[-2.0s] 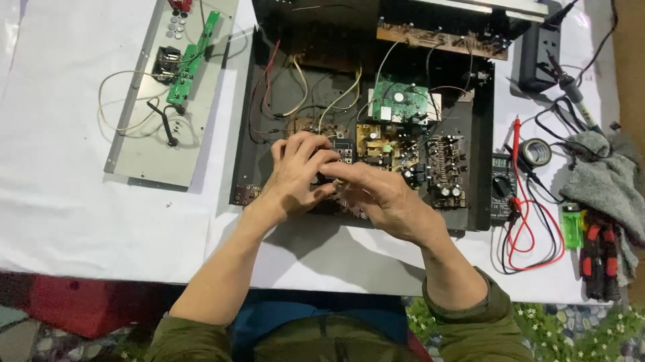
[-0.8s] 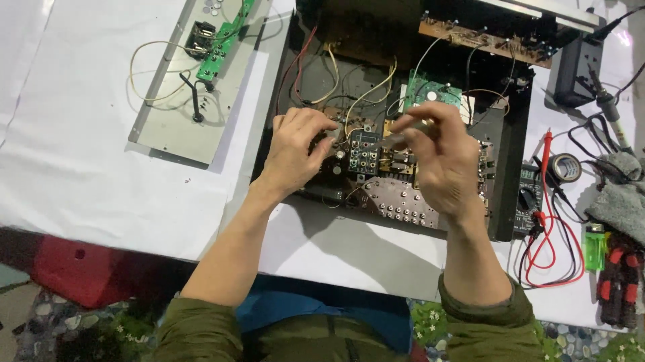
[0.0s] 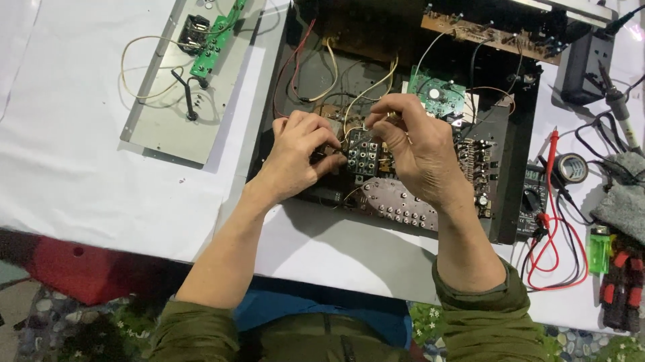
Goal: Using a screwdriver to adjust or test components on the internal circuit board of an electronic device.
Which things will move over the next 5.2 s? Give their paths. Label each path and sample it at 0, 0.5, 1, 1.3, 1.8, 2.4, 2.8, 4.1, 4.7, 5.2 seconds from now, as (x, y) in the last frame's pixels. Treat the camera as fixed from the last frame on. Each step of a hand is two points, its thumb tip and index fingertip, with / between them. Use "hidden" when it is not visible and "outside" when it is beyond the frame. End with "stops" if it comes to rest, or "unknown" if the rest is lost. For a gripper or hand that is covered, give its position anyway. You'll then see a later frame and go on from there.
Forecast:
screwdriver with brass-colored end cap: (381, 123) (392, 147) (381, 157) (371, 173) (370, 175) (369, 172) (368, 169) (391, 171) (389, 172) (385, 176)
left hand: (346, 158)/(336, 148) (353, 179)/(354, 148) (349, 175)/(355, 154) (349, 178)/(356, 156) (348, 176)/(356, 156) (349, 175)/(356, 157) (349, 175)/(355, 156) (351, 172)/(358, 158) stops
right hand: (377, 121)/(373, 110) (390, 149)/(380, 138) (379, 153)/(371, 142) (378, 163)/(363, 157) (394, 145)/(369, 169) (357, 166)/(368, 203) (379, 137)/(358, 153) (409, 125)/(393, 143) (437, 139)/(406, 155) (425, 139)/(399, 154)

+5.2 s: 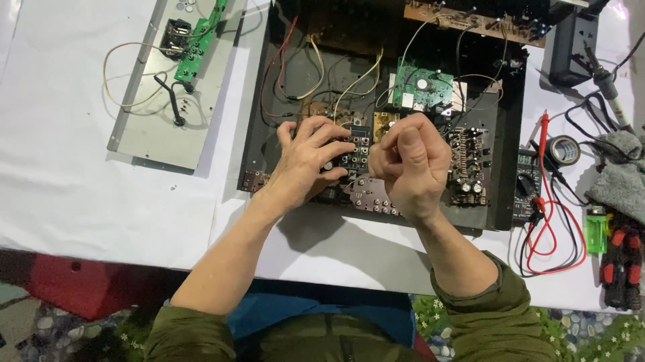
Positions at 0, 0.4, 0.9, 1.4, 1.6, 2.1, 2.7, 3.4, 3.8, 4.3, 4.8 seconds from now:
screwdriver with brass-colored end cap: (375, 169) (378, 168) (374, 171) (350, 180) (340, 183) (365, 174) (344, 189) (362, 158) (365, 161) (368, 165) (372, 170)
right hand: (411, 129)/(387, 146) (416, 128)/(390, 144) (413, 138)/(384, 147) (330, 180)/(314, 188) (339, 175)/(310, 185) (387, 155)/(364, 145) (341, 184)/(316, 193) (369, 144)/(341, 131) (345, 181)/(326, 192) (351, 155)/(326, 156) (348, 167)/(329, 156)

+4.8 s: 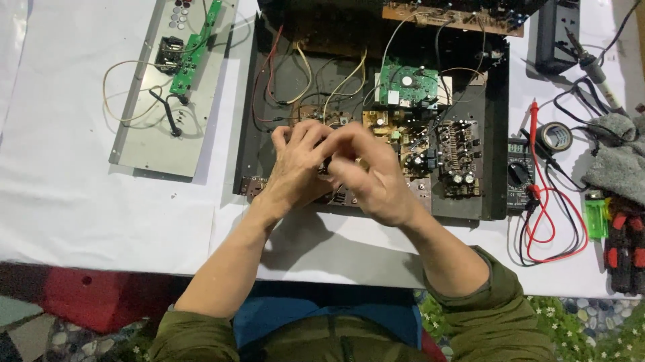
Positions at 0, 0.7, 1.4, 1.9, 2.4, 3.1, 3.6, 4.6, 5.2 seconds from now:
screwdriver with brass-colored end cap: (355, 164) (352, 166) (350, 167) (361, 167) (364, 158) (358, 164) (370, 163) (377, 160) (371, 158)
left hand: (332, 168)/(343, 142) (336, 174)/(337, 152) (342, 171)/(339, 152) (338, 176)/(338, 153) (340, 178)/(339, 152) (341, 177)/(339, 152) (338, 179)/(338, 153) (343, 179)/(337, 150) (343, 180)/(337, 152)
right hand: (331, 162)/(314, 154) (333, 172)/(326, 161) (362, 158)/(353, 152) (363, 169)/(340, 153) (365, 158)/(344, 134) (354, 159)/(351, 152) (370, 163)/(342, 159) (360, 158)/(361, 147) (357, 153)/(365, 146)

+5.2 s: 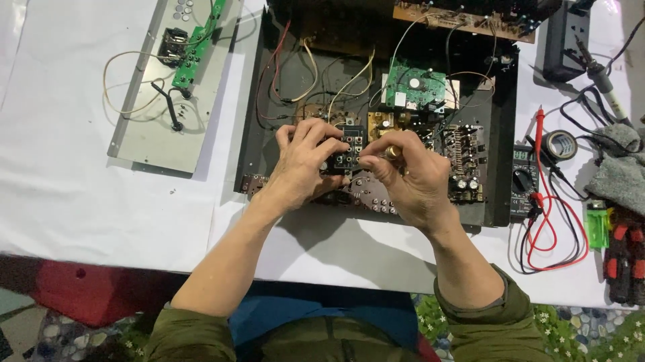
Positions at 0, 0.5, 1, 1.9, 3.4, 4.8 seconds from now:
screwdriver with brass-colored end cap: (379, 160) (379, 160) (361, 179) (364, 176) (373, 166) (381, 163)
right hand: (364, 155)/(373, 147) (363, 154)/(372, 146) (341, 180)/(344, 174) (369, 172)/(348, 164) (369, 160)/(366, 158) (382, 157)/(373, 145)

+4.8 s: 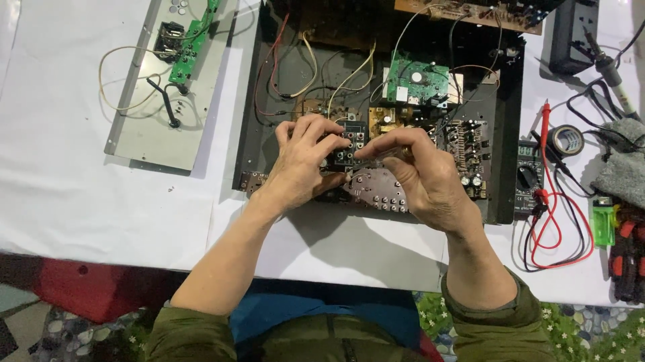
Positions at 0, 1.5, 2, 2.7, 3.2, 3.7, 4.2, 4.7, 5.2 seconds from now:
screwdriver with brass-colored end cap: (381, 161) (362, 176) (381, 154) (388, 87) (382, 86) stops
left hand: (349, 178)/(344, 148) (343, 177)/(346, 150) (350, 176)/(345, 148) (323, 121)/(331, 111) (342, 120)/(346, 118) (344, 123)/(345, 118) (347, 122)/(353, 113) (353, 134)/(353, 116) (354, 150)/(351, 118)
right hand: (382, 155)/(373, 142) (356, 170)/(344, 167) (370, 148)/(366, 141) (385, 72)/(382, 67) (386, 66)/(386, 62) (392, 61)/(390, 58) (399, 63)/(389, 56) (394, 69)/(385, 62) (390, 65)/(383, 59)

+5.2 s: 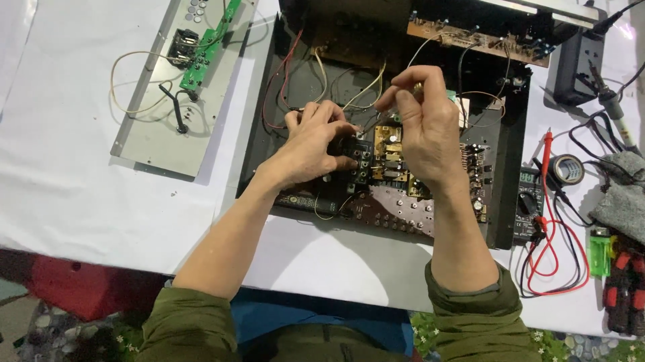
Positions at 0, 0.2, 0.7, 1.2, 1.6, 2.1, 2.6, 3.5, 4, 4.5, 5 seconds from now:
screwdriver with brass-colored end cap: (393, 107) (393, 109) (371, 127) (376, 123) (374, 129) (390, 123) (385, 128) (391, 122) (374, 128) (382, 123) (385, 118)
left hand: (359, 167)/(358, 135) (358, 167)/(356, 135) (355, 170)/(349, 147) (360, 166)/(350, 153) (359, 168)/(360, 144) (359, 171)/(357, 145) (359, 171)/(356, 143) (357, 171)/(357, 138) (359, 169)/(356, 145) stops
right hand: (401, 91)/(394, 85) (407, 82)/(397, 82) (425, 76)/(400, 115) (394, 96)/(378, 85) (394, 86)/(382, 89) (428, 79)/(425, 69) (425, 72)/(415, 73) (425, 70)/(414, 63) (387, 92)/(383, 94) (399, 71)/(408, 85) (410, 78)/(406, 89)

